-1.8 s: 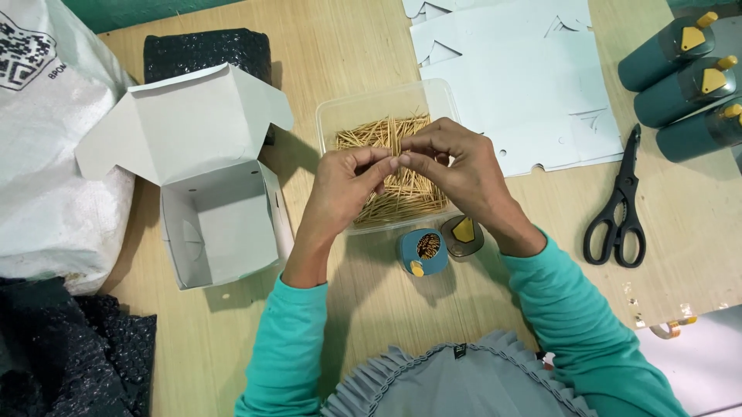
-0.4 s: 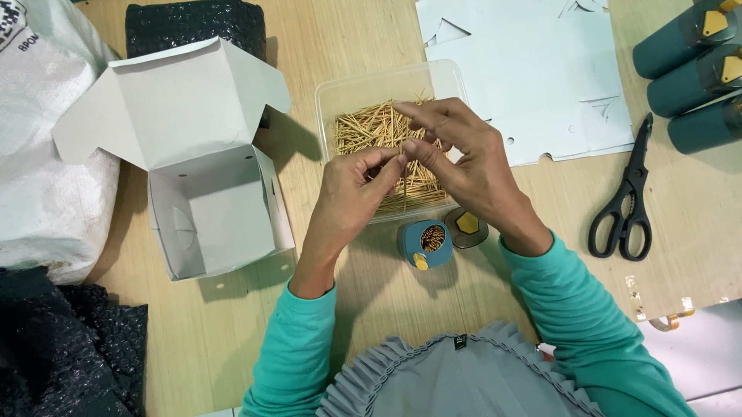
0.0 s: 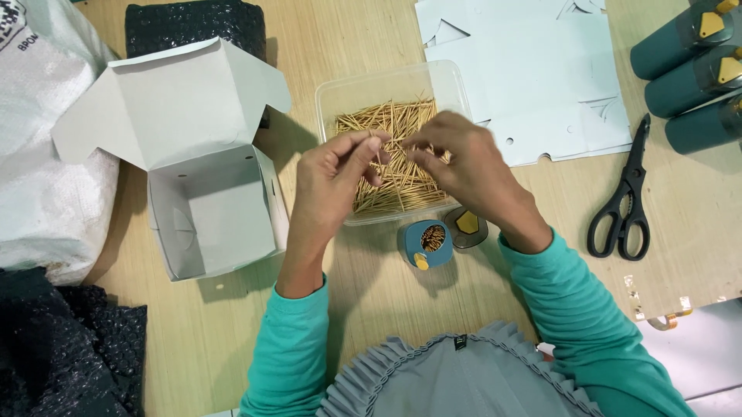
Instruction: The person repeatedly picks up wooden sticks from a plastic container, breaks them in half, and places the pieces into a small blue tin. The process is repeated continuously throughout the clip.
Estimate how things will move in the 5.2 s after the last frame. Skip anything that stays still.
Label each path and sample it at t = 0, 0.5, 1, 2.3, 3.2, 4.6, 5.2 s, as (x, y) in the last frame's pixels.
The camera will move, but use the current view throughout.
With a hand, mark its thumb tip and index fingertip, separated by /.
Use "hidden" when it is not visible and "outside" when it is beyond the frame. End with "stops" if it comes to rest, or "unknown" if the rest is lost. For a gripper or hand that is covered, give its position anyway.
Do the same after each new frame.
bunch of wooden toothpicks: (380, 151) (364, 145) (364, 145) (403, 163) (439, 221) (437, 226) (431, 237)
left hand: (373, 141)/(387, 133) (365, 145)/(374, 132) (366, 143)/(371, 133) (405, 153)/(408, 142) (438, 232)/(442, 227) (423, 234)/(433, 225) (423, 240)/(431, 229)
right hand: (413, 150)/(401, 139) (407, 170)/(407, 168) (404, 187)/(400, 185) (416, 189)/(411, 186) (452, 216)/(449, 200) (446, 237)/(442, 231) (433, 240)/(433, 238)

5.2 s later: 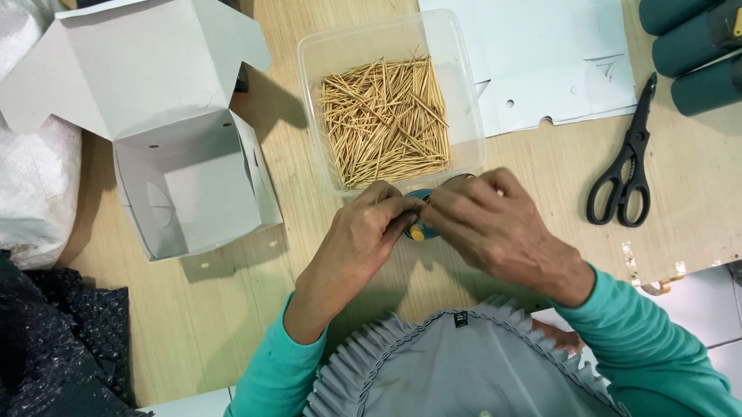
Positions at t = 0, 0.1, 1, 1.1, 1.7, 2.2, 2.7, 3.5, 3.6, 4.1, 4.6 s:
bunch of wooden toothpicks: hidden hidden hidden hidden hidden hidden (380, 124) (372, 111) (372, 111) (376, 104) (394, 99)
left hand: (414, 213)/(422, 202) (414, 213)/(422, 202) (412, 215)/(421, 201) (413, 215)/(421, 195) (395, 190)/(401, 181) (370, 147)/(374, 148) (382, 135)/(379, 130) (377, 110)/(374, 106) (377, 110)/(374, 108) (368, 106)/(375, 105) (386, 120)/(394, 116)
right hand: (424, 212)/(424, 211) (433, 202)/(431, 202) (436, 204)/(438, 197) (428, 210)/(430, 201) (436, 144)/(439, 142) (411, 123)/(410, 129) (416, 77)/(405, 67) (380, 139)/(385, 131) (382, 138)/(384, 133) (389, 129)/(391, 130) (410, 85)/(399, 68)

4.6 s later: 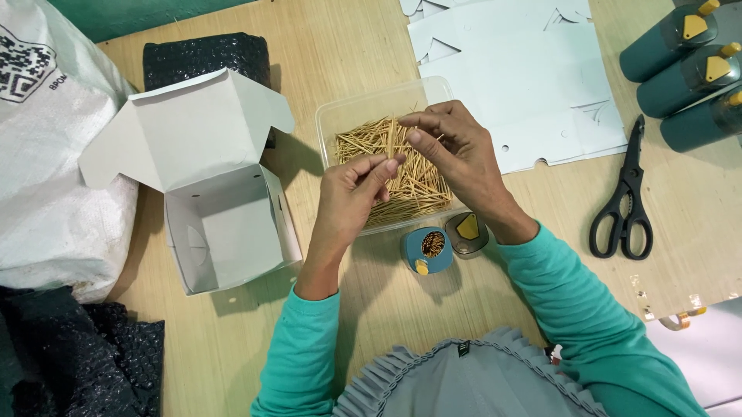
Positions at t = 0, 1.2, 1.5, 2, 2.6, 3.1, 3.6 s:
bunch of wooden toothpicks: (400, 145) (426, 133) (425, 133) (423, 142) (401, 159) (412, 142) (416, 139)
left hand: (394, 162)/(401, 159) (374, 178)/(380, 180) (373, 179)/(377, 183) (389, 172)/(394, 171) (399, 172)/(406, 168) (386, 167)/(374, 177) (385, 173)/(379, 178)
right hand: (412, 133)/(403, 120) (424, 137)/(426, 141) (424, 137)/(424, 141) (422, 142)/(422, 137) (400, 159)/(400, 158) (413, 142)/(411, 146) (415, 139)/(414, 144)

